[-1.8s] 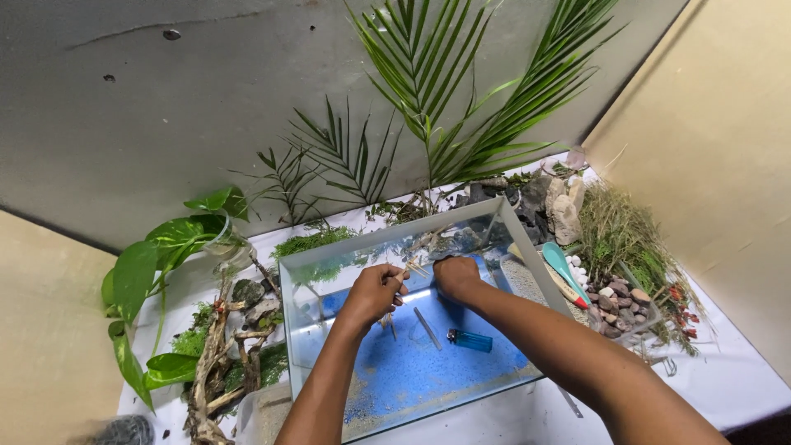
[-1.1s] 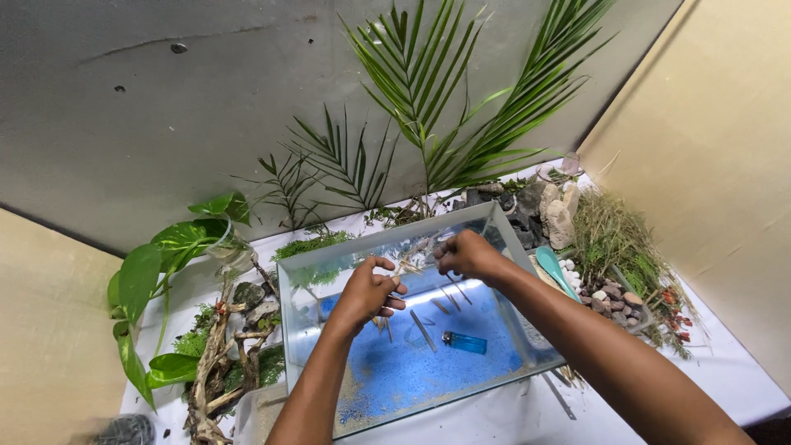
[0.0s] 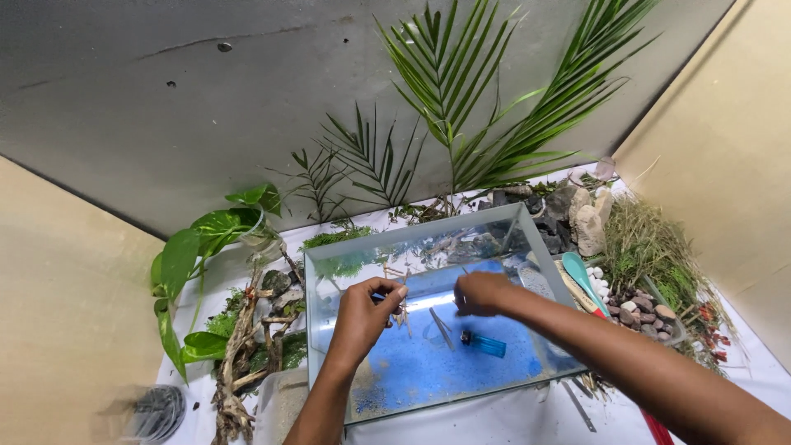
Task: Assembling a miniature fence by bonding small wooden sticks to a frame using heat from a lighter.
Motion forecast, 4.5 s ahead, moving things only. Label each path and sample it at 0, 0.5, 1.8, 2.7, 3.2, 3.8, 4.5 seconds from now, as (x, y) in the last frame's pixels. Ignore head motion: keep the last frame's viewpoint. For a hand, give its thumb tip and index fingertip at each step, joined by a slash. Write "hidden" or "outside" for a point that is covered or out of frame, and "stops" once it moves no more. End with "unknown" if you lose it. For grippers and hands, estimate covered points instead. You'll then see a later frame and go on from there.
blue lighter: (484, 344) (489, 349) (434, 281) (434, 279) (433, 279) (432, 279) (466, 340)
small wooden stick: (399, 287) (397, 283) (410, 275) stops
left hand: (404, 290)/(401, 291) (401, 290)/(396, 289) (405, 279)/(402, 279) stops
right hand: (457, 315)/(462, 310) (467, 344)/(471, 330) (432, 257)/(425, 289) (431, 256)/(426, 287) (429, 261)/(432, 288) (429, 261)/(440, 287) (476, 338)/(475, 335)

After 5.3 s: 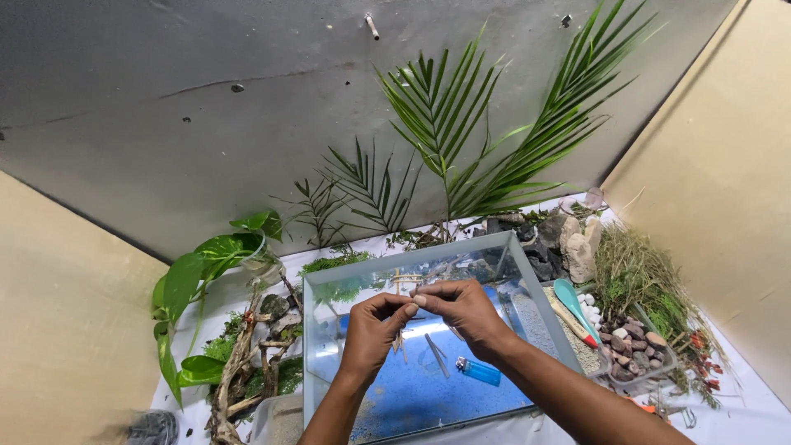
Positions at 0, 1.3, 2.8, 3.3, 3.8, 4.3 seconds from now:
right hand: (416, 301)/(411, 295) (427, 304)/(425, 300) (432, 294)/(439, 292) (433, 296)/(436, 293) (433, 295)/(436, 293) (428, 302)/(434, 286)

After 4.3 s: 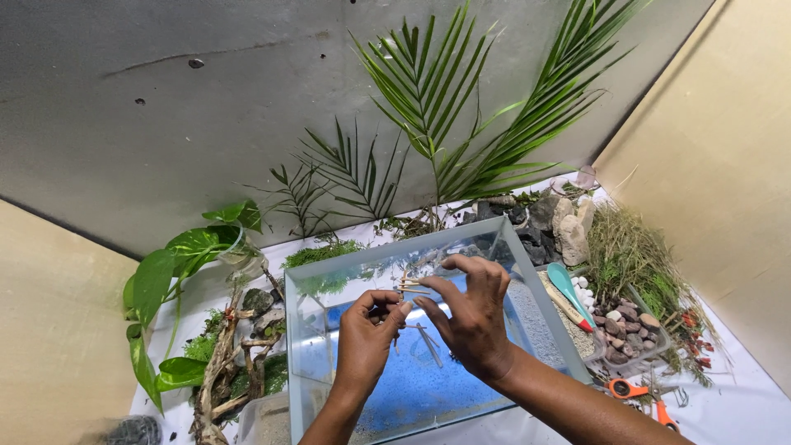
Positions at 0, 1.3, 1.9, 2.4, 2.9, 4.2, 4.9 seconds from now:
miniature wooden fence frame: (407, 290) (415, 295) (420, 302) (421, 301) (422, 301) (411, 296) (416, 302)
right hand: (418, 298)/(424, 281) (419, 298)/(413, 280) (414, 300)/(418, 307) (413, 300)/(415, 300) (413, 299)/(416, 301) (439, 272)/(425, 270) (438, 266)/(436, 261)

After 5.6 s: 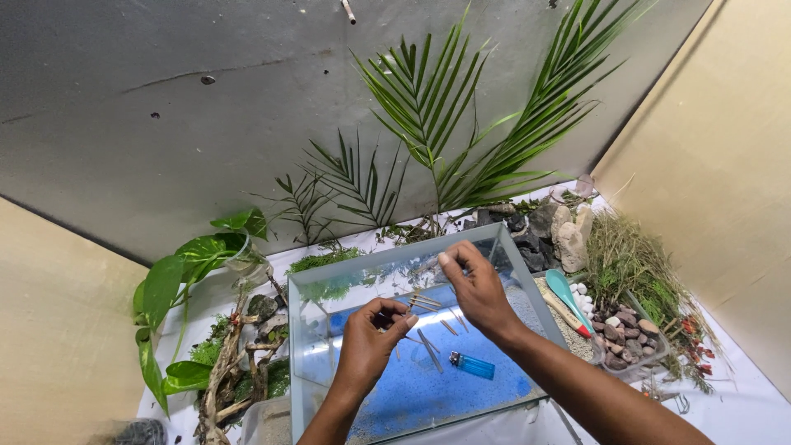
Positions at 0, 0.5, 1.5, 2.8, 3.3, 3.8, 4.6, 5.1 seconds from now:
miniature wooden fence frame: (415, 307) (416, 308) (418, 310) (418, 306) (418, 306) (419, 301) (417, 301) (399, 300)
small wooden stick: (423, 307) (424, 309) (428, 313) (426, 309) (428, 310) (429, 301) (425, 303) (407, 292)
left hand: (415, 317)/(410, 313) (415, 318)/(410, 313) (415, 318)/(412, 315) (411, 312)/(414, 316) (410, 310)/(415, 318) (403, 308)/(414, 317) (405, 310)/(410, 317) (387, 307)/(390, 305)
right hand: (443, 256)/(446, 275) (460, 236)/(459, 236) (419, 293)/(427, 300) (419, 283)/(422, 301) (419, 284)/(428, 299) (426, 277)/(436, 293) (429, 270)/(428, 288) (455, 332)/(458, 323)

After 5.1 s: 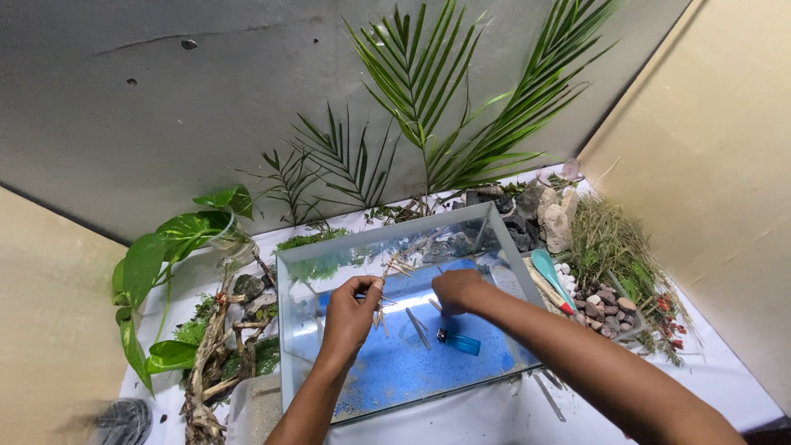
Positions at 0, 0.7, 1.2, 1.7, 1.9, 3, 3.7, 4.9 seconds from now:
short flat wooden stick: (436, 305) (436, 305) (436, 305) (436, 305) (436, 305) hidden (424, 302) (389, 287)
right hand: (443, 310)/(445, 301) (451, 297)/(453, 299) (444, 292)/(448, 291) (444, 291)/(441, 294) (452, 281)/(450, 281) (438, 298)/(437, 300) (423, 304)/(429, 303) (395, 288)/(406, 283)

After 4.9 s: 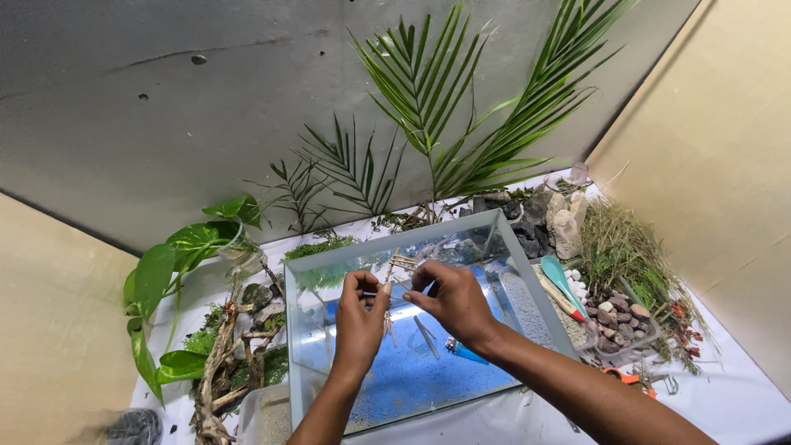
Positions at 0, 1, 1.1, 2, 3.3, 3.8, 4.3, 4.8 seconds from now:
blue lighter: (465, 351) (465, 351) (465, 351) (420, 280) (439, 247) (417, 287) stops
miniature wooden fence frame: (394, 272) (386, 271) (384, 270) (377, 269) (408, 276) (391, 260) (398, 265) (401, 265)
small wooden stick: (403, 267) (395, 266) (393, 265) (382, 264) (417, 272) (398, 257) (406, 262) (408, 262)
short flat wooden stick: (398, 297) (387, 286) (385, 284) (379, 280) (407, 284) (392, 275) (402, 281) (403, 280)
left hand: (387, 285)/(378, 284) (372, 283)/(372, 281) (369, 281)/(370, 280) (363, 277)/(361, 274) (395, 290)/(395, 290) (380, 280)/(378, 276) (388, 284)/(387, 280) (391, 287)/(392, 281)
right hand: (403, 297)/(415, 292) (424, 289)/(443, 300) (442, 326)/(459, 316) (416, 289)/(420, 289) (416, 250)/(442, 263) (404, 261)/(426, 291) (413, 258)/(415, 294) (412, 259)/(415, 298)

